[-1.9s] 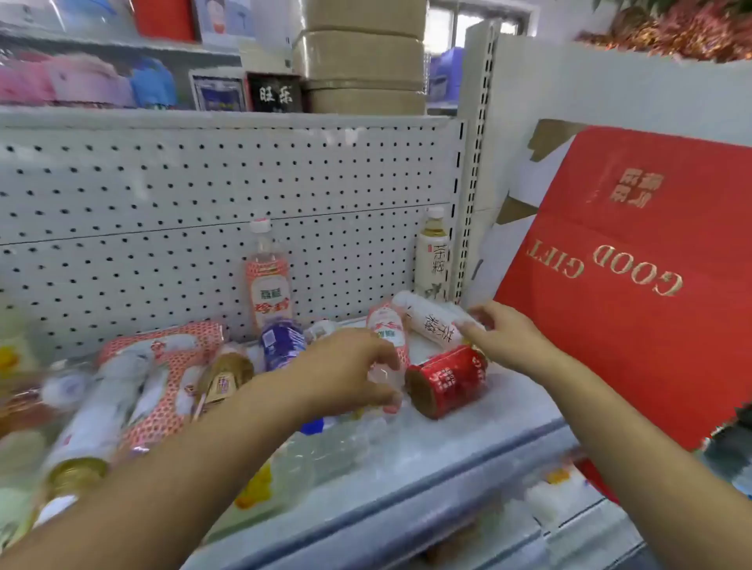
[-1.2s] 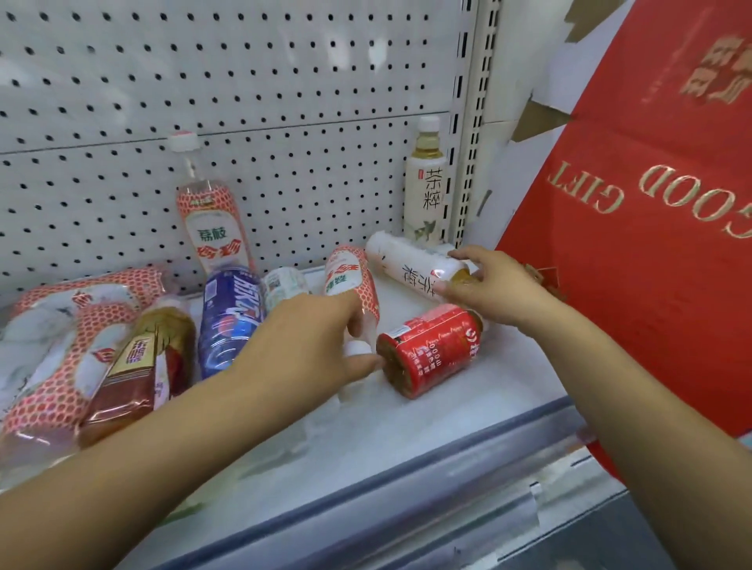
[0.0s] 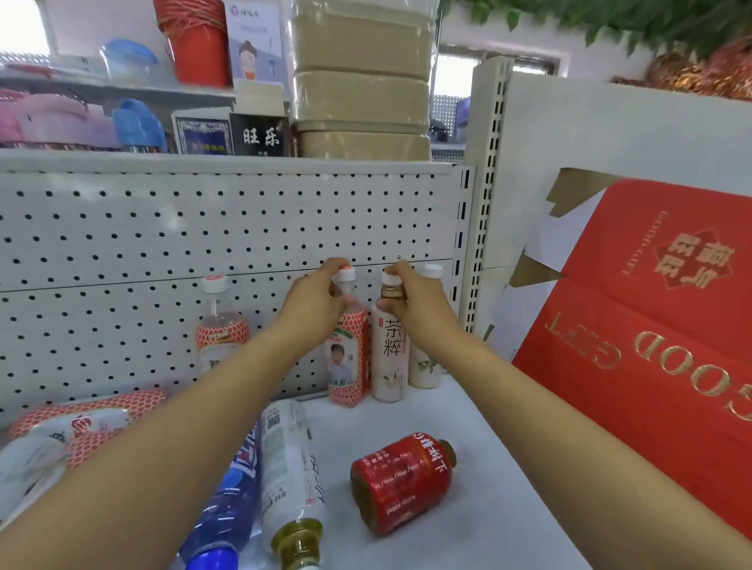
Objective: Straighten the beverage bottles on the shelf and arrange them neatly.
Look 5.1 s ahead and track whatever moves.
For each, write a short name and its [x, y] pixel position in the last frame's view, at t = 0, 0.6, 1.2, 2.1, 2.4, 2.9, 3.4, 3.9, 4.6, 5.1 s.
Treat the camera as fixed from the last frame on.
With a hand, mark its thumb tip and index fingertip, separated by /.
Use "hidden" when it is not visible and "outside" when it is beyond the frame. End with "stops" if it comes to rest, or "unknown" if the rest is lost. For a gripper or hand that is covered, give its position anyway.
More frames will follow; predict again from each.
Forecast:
pink patterned lychee soda bottle: [347, 347] [339, 324] stops
white-label tea bottle: [390, 341] [390, 297] stops
small red juice bottle: [403, 481] [372, 447] [399, 447] [374, 518] stops
white-label tea bottle: [290, 476] [290, 476] [309, 513] [359, 466] [347, 434] [345, 411] [347, 365] stops
blue sports drink bottle: [229, 499] [229, 499] [229, 499] [229, 499] [228, 510] [216, 495] [245, 492] [271, 494] [247, 441] [280, 438]
pale yellow C100 lemon bottle: outside outside outside outside outside outside outside outside [287, 530] [367, 460]
left hand: [349, 293]/[352, 263] [340, 424]/[319, 391] [351, 460]/[336, 386] [358, 423]/[333, 390] [292, 472]/[262, 426] [245, 559]/[223, 461] [244, 560]/[253, 444] [260, 530]/[244, 447] [217, 436]/[196, 419] [290, 351]/[295, 329]
right hand: [380, 301]/[385, 274] [367, 465]/[368, 403] [412, 446]/[424, 393] [372, 513]/[393, 472] [388, 425]/[385, 396] [348, 353]/[349, 320] [306, 437]/[328, 418] outside [353, 426]/[350, 402] [357, 383]/[355, 341]

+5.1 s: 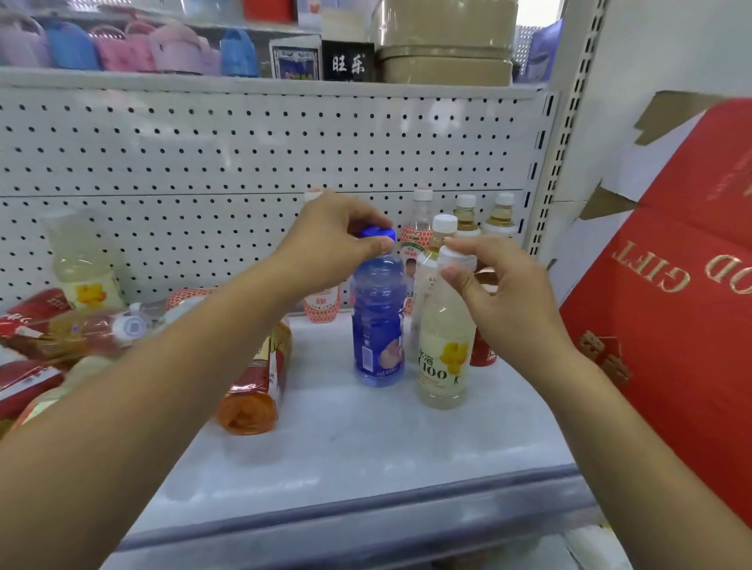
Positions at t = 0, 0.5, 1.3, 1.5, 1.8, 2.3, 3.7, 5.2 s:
blue sports drink bottle: [378, 311] [343, 264] stops
gold and red energy drink bottle: [256, 382] [256, 382] [242, 402] [241, 398] [243, 385] [316, 366] [134, 394] [134, 394]
pink patterned lychee soda bottle: [211, 350] [211, 350] [212, 361] [225, 373] [242, 352] [317, 314] [341, 252] [341, 252]
pink patterned lychee soda bottle: [188, 299] [188, 299] [188, 299] [188, 299] [188, 299] [188, 299] [223, 311] [230, 316]
white-label tea bottle: [157, 359] [157, 359] [157, 359] [157, 359] [157, 359] [157, 359] [265, 352] [268, 352]
left hand: [392, 241]/[394, 226] [259, 282]/[247, 272] [205, 421]/[199, 348] [186, 418]/[185, 367] [177, 345]/[181, 317] [305, 235]/[315, 219] [205, 319]/[216, 292] [250, 259]/[271, 207]
right hand: [447, 268]/[446, 236] [314, 333]/[325, 301] [252, 378]/[294, 390] [261, 387]/[305, 383] [268, 412]/[337, 382] [334, 400]/[402, 354] [242, 392]/[278, 348] [245, 294]/[268, 255]

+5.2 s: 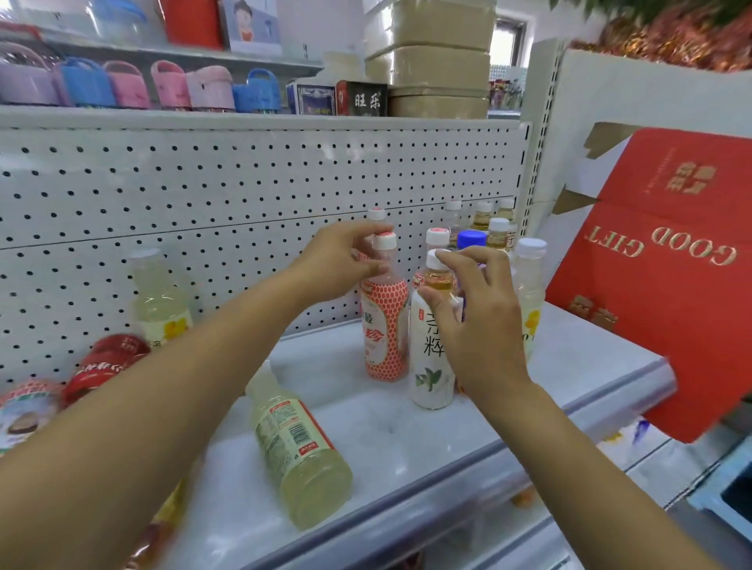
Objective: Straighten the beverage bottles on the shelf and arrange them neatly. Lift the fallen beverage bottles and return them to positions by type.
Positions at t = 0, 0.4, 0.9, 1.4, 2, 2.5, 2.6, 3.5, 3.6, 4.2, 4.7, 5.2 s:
pink patterned lychee soda bottle: [384, 315] [383, 258] stops
pale yellow C100 lemon bottle: [294, 447] [294, 447] [296, 447] [345, 386] [379, 354] stops
gold and red energy drink bottle: [215, 374] [215, 374] [194, 384] [234, 349] [297, 344] [303, 316] stops
gold and red energy drink bottle: [159, 529] [159, 529] [159, 529] [159, 529] [159, 529] [159, 529] [159, 529] [204, 440] [207, 439] [223, 405] [231, 397] [267, 395]
small red juice bottle: [106, 364] [106, 364] [106, 364] [106, 364] [106, 364] [110, 365] [111, 365] [120, 365] [121, 364] [107, 373] [93, 377] [130, 376]
left hand: [387, 267]/[392, 224] [307, 307]/[301, 288] [246, 379]/[235, 345] [277, 311]/[259, 299] [307, 313]/[300, 299] [227, 338]/[216, 327] [177, 345]/[160, 338] [140, 366]/[96, 357] [140, 367]/[100, 357] [122, 378]/[80, 388] [96, 361]/[57, 364] [148, 322]/[141, 303]
right hand: [425, 289]/[441, 257] [296, 374]/[322, 364] [258, 436]/[307, 429] [330, 385]/[358, 372] [362, 389]/[396, 334] [310, 416]/[324, 398] [256, 435]/[272, 417] [202, 496]/[222, 391] [208, 489]/[225, 391] [228, 406]/[260, 346] [228, 404]/[265, 335] [228, 357]/[242, 310]

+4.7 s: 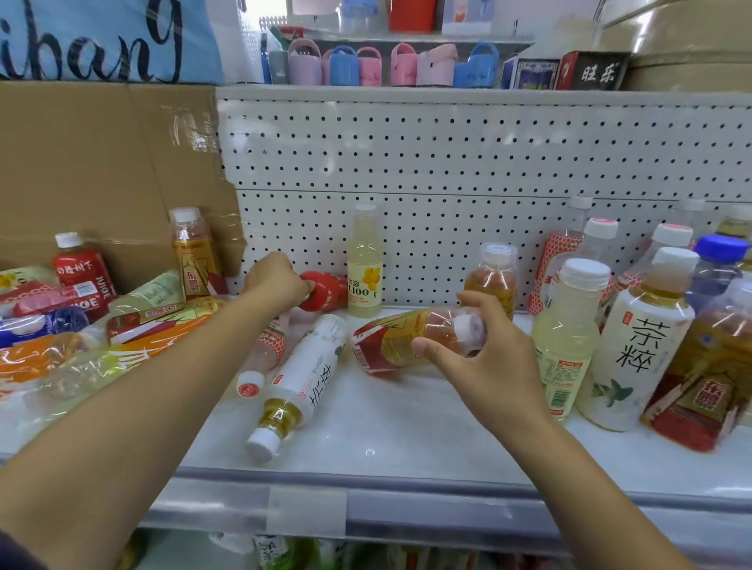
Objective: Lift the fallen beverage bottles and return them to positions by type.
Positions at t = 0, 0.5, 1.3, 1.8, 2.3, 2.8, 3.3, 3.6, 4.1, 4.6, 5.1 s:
gold and red energy drink bottle: [414, 338] [446, 346] [474, 326] [474, 326] [474, 326] [474, 326] [474, 326] [474, 326] hidden hidden hidden
small red juice bottle: [322, 291] [364, 297] [417, 341] stops
white-label tea bottle: [301, 380] [301, 380] [301, 380] [314, 395] [332, 338] [382, 356] [395, 360] [389, 367] stops
pink patterned lychee soda bottle: [263, 353] [263, 353] [263, 353] [267, 330] [288, 339] [297, 332] [335, 312] [351, 298] [337, 301] stops
pale yellow C100 lemon bottle: [59, 394] [59, 394] [59, 394] [59, 394] [59, 394] [59, 394] [59, 394] [59, 394] [43, 407] [121, 395] [197, 324]
orange sports drink bottle: [153, 347] [153, 347] [153, 347] [153, 347] [153, 347] [153, 347] [153, 347] [153, 347] [153, 347] [113, 362] [98, 342]
left hand: [315, 283]/[293, 279] [361, 261]/[357, 245] [296, 312]/[287, 307] [279, 349]/[250, 311] [280, 391]/[249, 370] [276, 367]/[259, 337] [331, 247]/[321, 228] [342, 241]/[348, 216] [114, 335]/[126, 334] [60, 372]/[76, 347] [64, 362]/[50, 326]
right hand: [415, 342]/[453, 294] [425, 302]/[444, 265] [335, 407]/[331, 384] [274, 498]/[268, 421] [309, 333]/[317, 311] [375, 260]/[375, 276] [389, 317]/[422, 263] [348, 338]/[365, 313] [97, 411]/[141, 365] [147, 433]/[182, 361] [195, 344]/[244, 313]

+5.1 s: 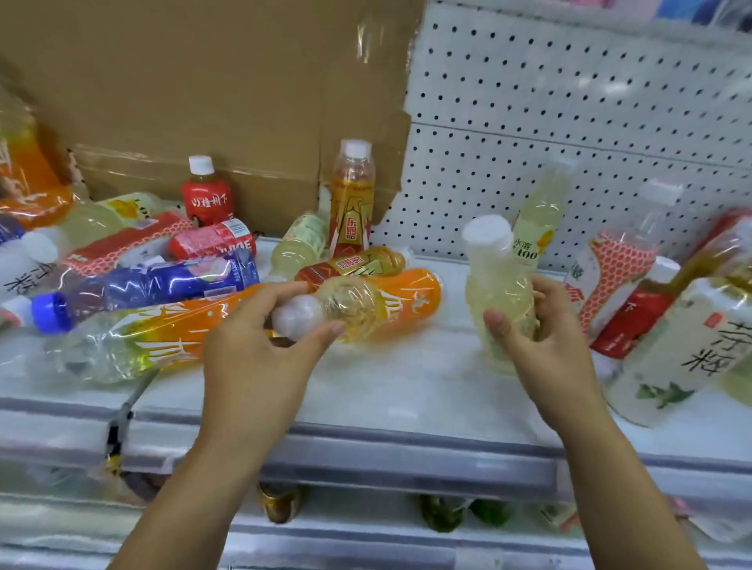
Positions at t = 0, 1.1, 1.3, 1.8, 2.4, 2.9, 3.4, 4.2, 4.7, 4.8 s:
pale yellow C100 lemon bottle: [501, 294] [544, 298] stops
orange sports drink bottle: [367, 303] [478, 235] stops
gold and red energy drink bottle: [353, 267] [353, 267] [353, 267] [329, 288] [380, 295] [387, 305] [456, 299] [468, 317] stops
pale yellow C100 lemon bottle: [300, 244] [300, 244] [301, 244] [303, 243] [309, 246] [311, 258] [367, 278] [418, 257] stops
orange sports drink bottle: [153, 335] [153, 335] [153, 335] [153, 335] [153, 335] [153, 335] [153, 335] [153, 335] [172, 359] [181, 357]
blue sports drink bottle: [153, 289] [153, 289] [153, 289] [153, 289] [153, 289] [153, 289] [153, 289] [153, 289] [176, 297] [175, 299]
left hand: [343, 325]/[313, 282] [478, 192]/[481, 163] [355, 215]/[345, 203] [298, 255]/[281, 250] [319, 268]/[293, 255] [270, 239]/[256, 225] [384, 203]/[382, 183] [222, 223]/[224, 223] [54, 320]/[33, 312] [45, 318]/[30, 308]
right hand: [487, 314]/[510, 280] [512, 335]/[567, 315] [447, 336]/[477, 317] [312, 261]/[318, 265] [346, 282]/[401, 285] [362, 303]/[401, 292] [411, 347]/[486, 303] [253, 359]/[282, 309] [147, 403]/[178, 300] [166, 389]/[187, 294]

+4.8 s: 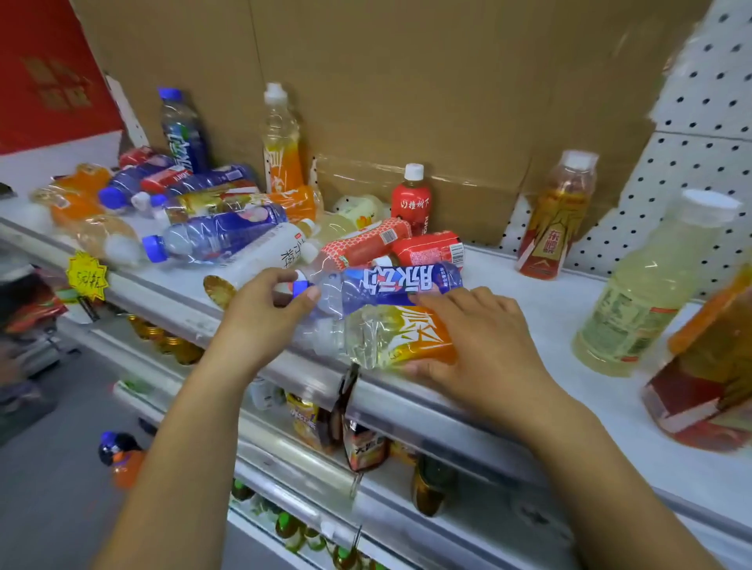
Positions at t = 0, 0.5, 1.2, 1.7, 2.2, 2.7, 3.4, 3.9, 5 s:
orange sports drink bottle: [388, 336] [489, 284] [610, 289] [603, 288] stops
blue sports drink bottle: [382, 286] [396, 260] [509, 261] [513, 245] stops
pink patterned lychee soda bottle: [358, 248] [358, 248] [358, 248] [358, 248] [348, 248] [337, 246] [421, 200] [420, 190] [420, 190]
small red juice bottle: [425, 251] [425, 251] [425, 251] [425, 251] [416, 250] [396, 252] [414, 276] [407, 230] [407, 230]
white-label tea bottle: [264, 260] [264, 260] [264, 260] [264, 260] [264, 260] [264, 260] [264, 260] [264, 260] [266, 226]
pale yellow C100 lemon bottle: [350, 217] [350, 217] [350, 217] [350, 217] [350, 217] [350, 217] [350, 217] [350, 217] [332, 237]
left hand: [315, 284]/[301, 274] [361, 213]/[352, 195] [552, 166]/[552, 161] [399, 215]/[391, 205] [324, 277]/[322, 260] [323, 272]/[321, 243] [453, 160]/[466, 143] [347, 175]/[354, 170] [280, 233]/[291, 245]
right hand: [393, 361]/[412, 283] [484, 328]/[513, 276] [577, 318]/[607, 294] [523, 324]/[557, 312] [366, 282]/[385, 232] [384, 243]/[395, 222] [427, 241]/[443, 224] [360, 240]/[376, 216] [344, 241]/[362, 226]

